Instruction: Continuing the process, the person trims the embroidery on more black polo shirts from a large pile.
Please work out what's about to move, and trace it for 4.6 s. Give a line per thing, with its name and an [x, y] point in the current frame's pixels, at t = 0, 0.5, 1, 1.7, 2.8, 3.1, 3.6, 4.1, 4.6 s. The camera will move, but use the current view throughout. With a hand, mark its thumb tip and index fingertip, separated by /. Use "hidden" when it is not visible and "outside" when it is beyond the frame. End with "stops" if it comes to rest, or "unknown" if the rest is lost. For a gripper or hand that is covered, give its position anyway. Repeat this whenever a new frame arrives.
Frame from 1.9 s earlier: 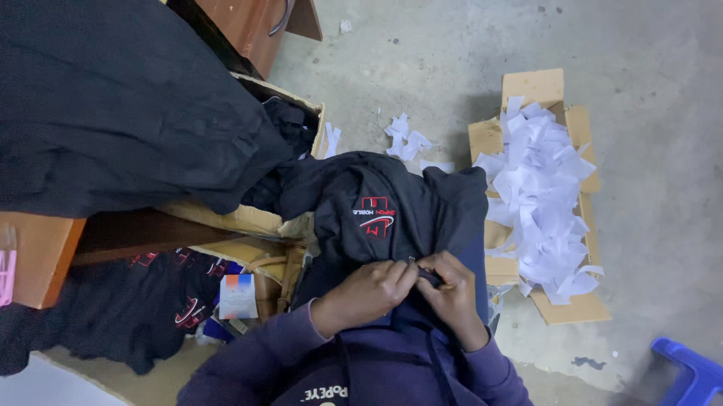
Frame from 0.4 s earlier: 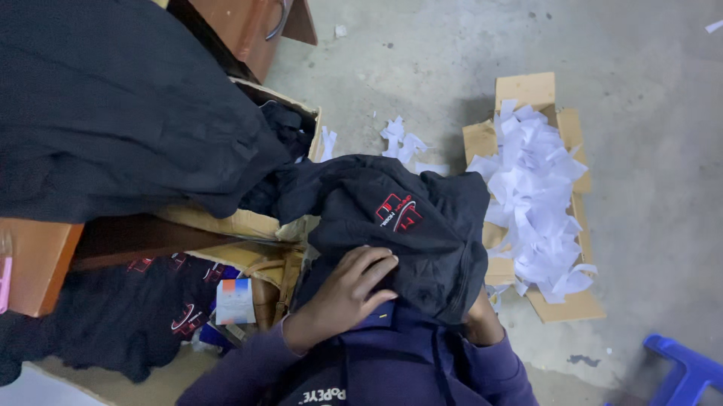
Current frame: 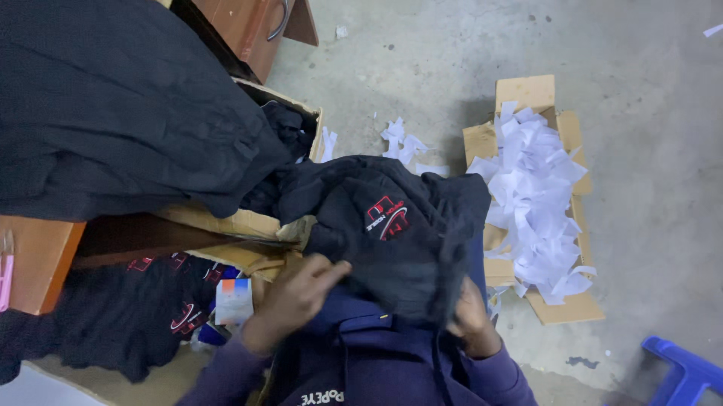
black embroidered polo shirt: [390, 231] [384, 225] [378, 237] [340, 197] [275, 219] [281, 230] [229, 185] [328, 211] [409, 240]
left hand: [330, 285]/[352, 274] [381, 304]/[388, 288] [368, 343]/[366, 338] [248, 204]/[255, 183] [198, 245]/[197, 239] [251, 280]/[245, 268] [47, 235]/[41, 205] [267, 3]/outside [422, 235]/[418, 237]
right hand: [439, 307]/[434, 282] [412, 287]/[425, 298] [392, 317]/[388, 322] [468, 197]/[467, 192] [342, 201]/[332, 212] [283, 202]/[275, 197] [388, 179]/[385, 167] [390, 320]/[415, 320] [503, 306]/[493, 296]

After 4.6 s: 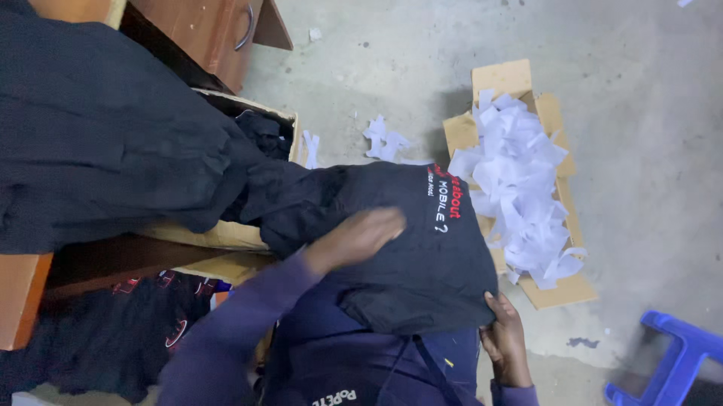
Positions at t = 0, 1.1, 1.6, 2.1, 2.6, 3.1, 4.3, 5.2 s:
black embroidered polo shirt: [390, 242] [367, 243] [361, 246] [336, 209] [367, 209] [383, 210] [390, 238] [385, 221]
left hand: [398, 237]/[395, 240] [168, 275]/[164, 244] [151, 288]/[148, 276] [185, 212]/[179, 214] [253, 242]/[259, 245] [201, 174]/[187, 169] [303, 229]/[298, 234] [428, 297]/[433, 299]
right hand: [490, 300]/[481, 291] [499, 345]/[492, 319] [505, 363]/[506, 354] [518, 236]/[488, 221] [503, 242]/[501, 247] [597, 212]/[602, 236] [514, 253]/[510, 258] [518, 251]/[472, 267]

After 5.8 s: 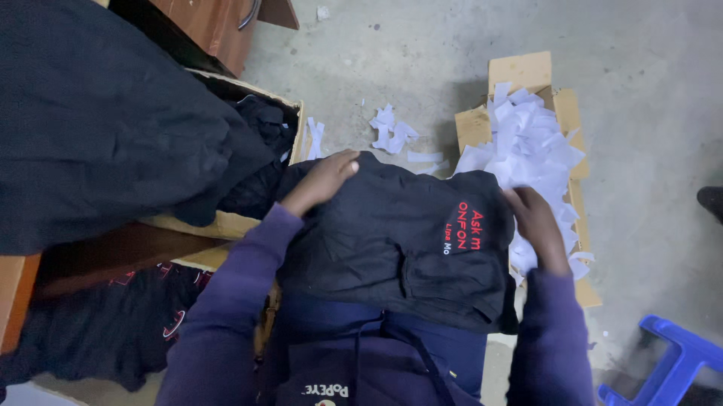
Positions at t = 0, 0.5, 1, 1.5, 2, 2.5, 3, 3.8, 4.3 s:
black embroidered polo shirt: [395, 237] [393, 229] [397, 250] [404, 252] [404, 247] [389, 243] [400, 240] [356, 233] [402, 243]
left hand: [364, 170]/[371, 160] [332, 156]/[327, 147] [282, 249]/[292, 227] [387, 238]/[395, 220] [435, 228]/[423, 207] [283, 316]/[289, 311] [301, 229]/[313, 223] [267, 227]/[244, 218] [362, 277]/[375, 248]
right hand: [501, 195]/[505, 200] [475, 153]/[476, 154] [506, 287]/[502, 282] [484, 285]/[478, 272] [508, 247]/[505, 251] [459, 253]/[471, 217] [323, 244]/[328, 214] [328, 226]/[337, 190] [405, 225]/[381, 219]

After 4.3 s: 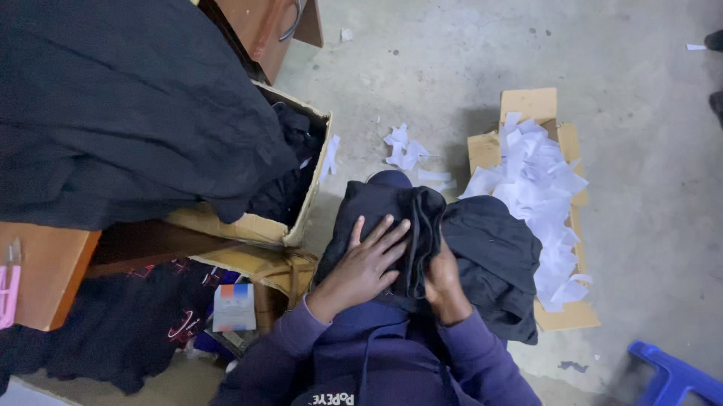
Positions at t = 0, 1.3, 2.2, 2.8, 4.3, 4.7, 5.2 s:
black embroidered polo shirt: [435, 254] [415, 255] [458, 259] [484, 237] [177, 342] [218, 307] [218, 309]
left hand: [398, 284]/[414, 256] [348, 242]/[332, 201] [548, 321]/[543, 300] [482, 282]/[501, 241] [168, 363]/[173, 341] [195, 317]/[195, 307] [187, 318]/[188, 311]
right hand: [436, 238]/[411, 231] [381, 274]/[400, 234] [519, 359]/[483, 353] [552, 302]/[577, 271] [364, 274]/[352, 259] stops

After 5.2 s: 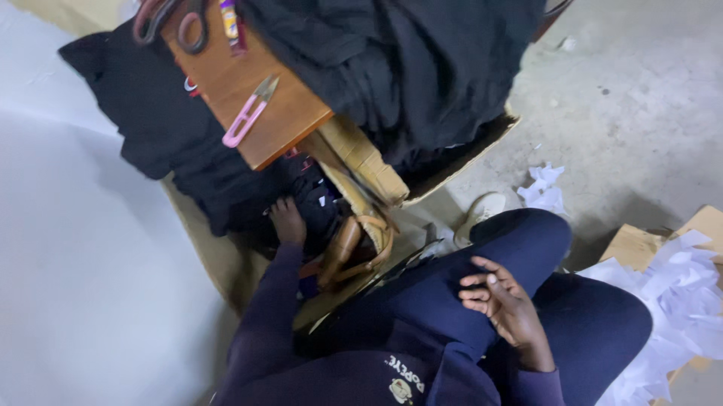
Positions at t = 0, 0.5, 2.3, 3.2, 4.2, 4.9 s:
black embroidered polo shirt: hidden [459, 136] [563, 278] [608, 325] [584, 314] [562, 308]
left hand: [296, 209]/[299, 204] [463, 150]/[473, 142] [529, 313]/[536, 285] [518, 288]/[529, 279] [599, 231]/[648, 215] [492, 357]/[484, 345]
right hand: [490, 283]/[476, 265] [488, 279]/[473, 268] [624, 339]/[619, 325] [519, 306]/[540, 279] [620, 372]/[612, 358] [615, 361]/[615, 353]

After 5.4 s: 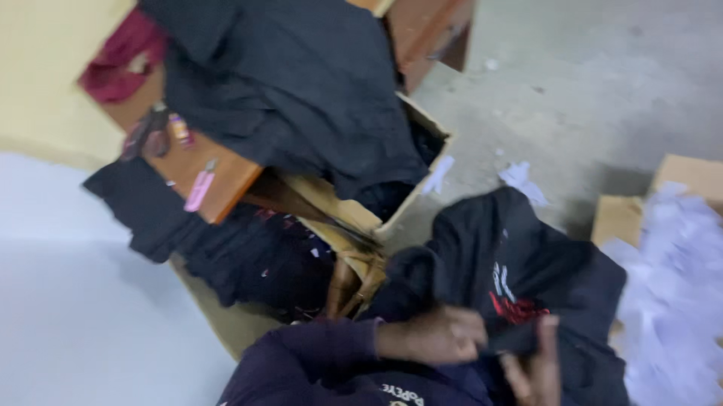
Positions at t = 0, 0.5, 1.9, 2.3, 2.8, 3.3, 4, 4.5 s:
black embroidered polo shirt: [514, 288] [497, 291] [510, 296] stops
pink thread snips: [201, 186] [200, 174] [511, 304] [513, 305] [508, 311] [494, 298] [495, 290] [493, 281]
left hand: [470, 353]/[474, 354] [233, 189]/[233, 192] [514, 324]/[523, 302] [515, 321]/[525, 306] [510, 325]/[522, 312] [501, 313]/[508, 291] [502, 307]/[506, 291] [501, 295]/[501, 276]
right hand: [552, 331]/[516, 310] [532, 338]/[538, 321] [522, 355]/[513, 327] [525, 357]/[516, 326] [511, 337]/[501, 318] [524, 345]/[510, 323] [525, 366]/[509, 331] [525, 367]/[518, 326]

